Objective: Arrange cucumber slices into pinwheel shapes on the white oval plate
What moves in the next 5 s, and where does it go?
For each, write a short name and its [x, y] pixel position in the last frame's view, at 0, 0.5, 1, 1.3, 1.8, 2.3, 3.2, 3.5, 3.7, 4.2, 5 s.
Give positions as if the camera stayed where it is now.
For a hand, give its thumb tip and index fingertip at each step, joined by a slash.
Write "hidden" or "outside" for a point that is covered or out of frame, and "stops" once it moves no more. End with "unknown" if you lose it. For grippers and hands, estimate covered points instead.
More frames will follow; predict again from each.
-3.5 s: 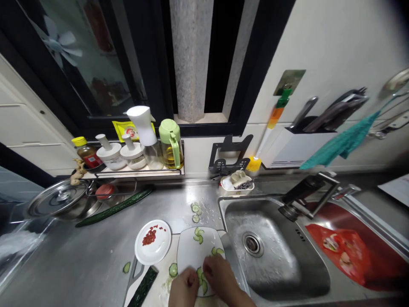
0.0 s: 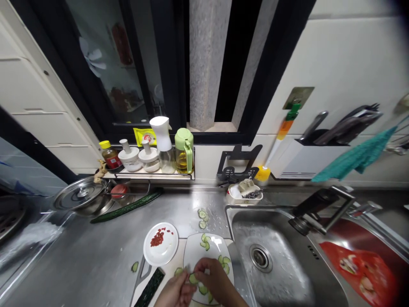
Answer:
half-moon cucumber slice: [192, 278] [196, 270] [193, 257] [191, 254] [190, 256] stops
half-moon cucumber slice: [194, 278] [197, 271] hidden hidden hidden [194, 258] stops
half-moon cucumber slice: hidden hidden hidden hidden hidden hidden hidden [179, 272] [179, 272] [181, 275] [188, 275]
left hand: [190, 263]/[191, 277] [197, 268]/[195, 265] [187, 259]/[189, 264] [184, 256]/[188, 262] [185, 260]/[187, 257] [185, 260]/[187, 258] [177, 266]/[178, 262] [173, 275]/[176, 266] [174, 273]/[178, 270] [174, 278]/[179, 274] [190, 268]/[189, 279]
right hand: [198, 275]/[195, 276] [202, 269]/[199, 270] [200, 256]/[196, 258] [197, 252]/[194, 255] [196, 254]/[194, 257] [195, 267]/[189, 259] [197, 263]/[192, 256] [200, 266]/[195, 261] [198, 272]/[196, 265] [198, 279]/[192, 273] [195, 281]/[193, 283]

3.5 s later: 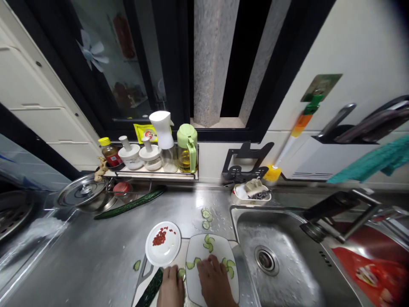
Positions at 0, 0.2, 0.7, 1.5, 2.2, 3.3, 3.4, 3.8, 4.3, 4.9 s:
half-moon cucumber slice: [181, 273] [181, 273] [183, 277] [190, 279] [193, 268] [194, 264] [194, 264] [194, 264] [191, 265] [189, 265]
half-moon cucumber slice: hidden hidden [184, 279] [192, 280] [198, 279] hidden hidden hidden [195, 269] [196, 269]
left hand: [176, 276]/[178, 266] [177, 274]/[180, 271] [177, 279]/[181, 276] [192, 273]/[192, 283] [196, 268]/[192, 270] [188, 256]/[191, 262] [188, 255]/[191, 261] [188, 255]/[191, 261] [186, 254]/[189, 262] [162, 243]/[164, 244]
right hand: [203, 270]/[198, 263] [201, 275]/[199, 268] [201, 283]/[195, 276] [197, 286]/[195, 287] [202, 279]/[200, 276] [202, 267]/[195, 269] [202, 267]/[195, 269] [201, 268]/[194, 264] [202, 268]/[197, 268] [206, 281]/[201, 283]

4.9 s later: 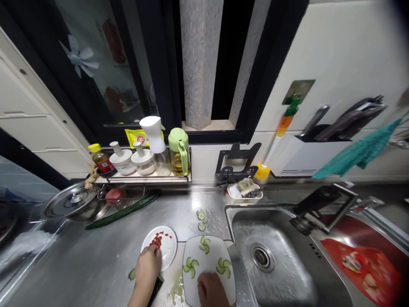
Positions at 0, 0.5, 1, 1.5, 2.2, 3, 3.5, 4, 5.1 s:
left hand: [158, 248]/[160, 249] [163, 251]/[166, 253] [189, 267]/[191, 272] [188, 268]/[191, 272] [187, 269]/[188, 277] [157, 249]/[158, 255] [160, 243]/[161, 249] [176, 248]/[178, 250] [202, 245]/[205, 248]
right hand: [203, 282]/[198, 285] [205, 282]/[200, 285] [203, 277]/[196, 276] [199, 273]/[191, 272] [200, 271]/[191, 269] [204, 278]/[196, 277] [204, 281]/[197, 280] [208, 274]/[202, 271] [213, 253]/[205, 246]

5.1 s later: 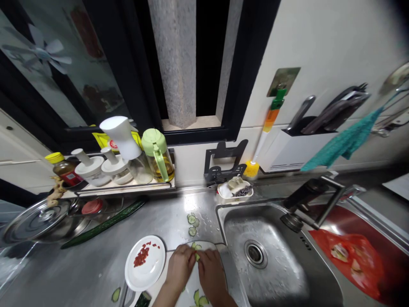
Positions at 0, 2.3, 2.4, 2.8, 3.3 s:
left hand: [191, 253]/[196, 254] [189, 268]/[192, 269] [201, 271]/[205, 273] [215, 276]/[217, 282] [211, 277]/[217, 280]

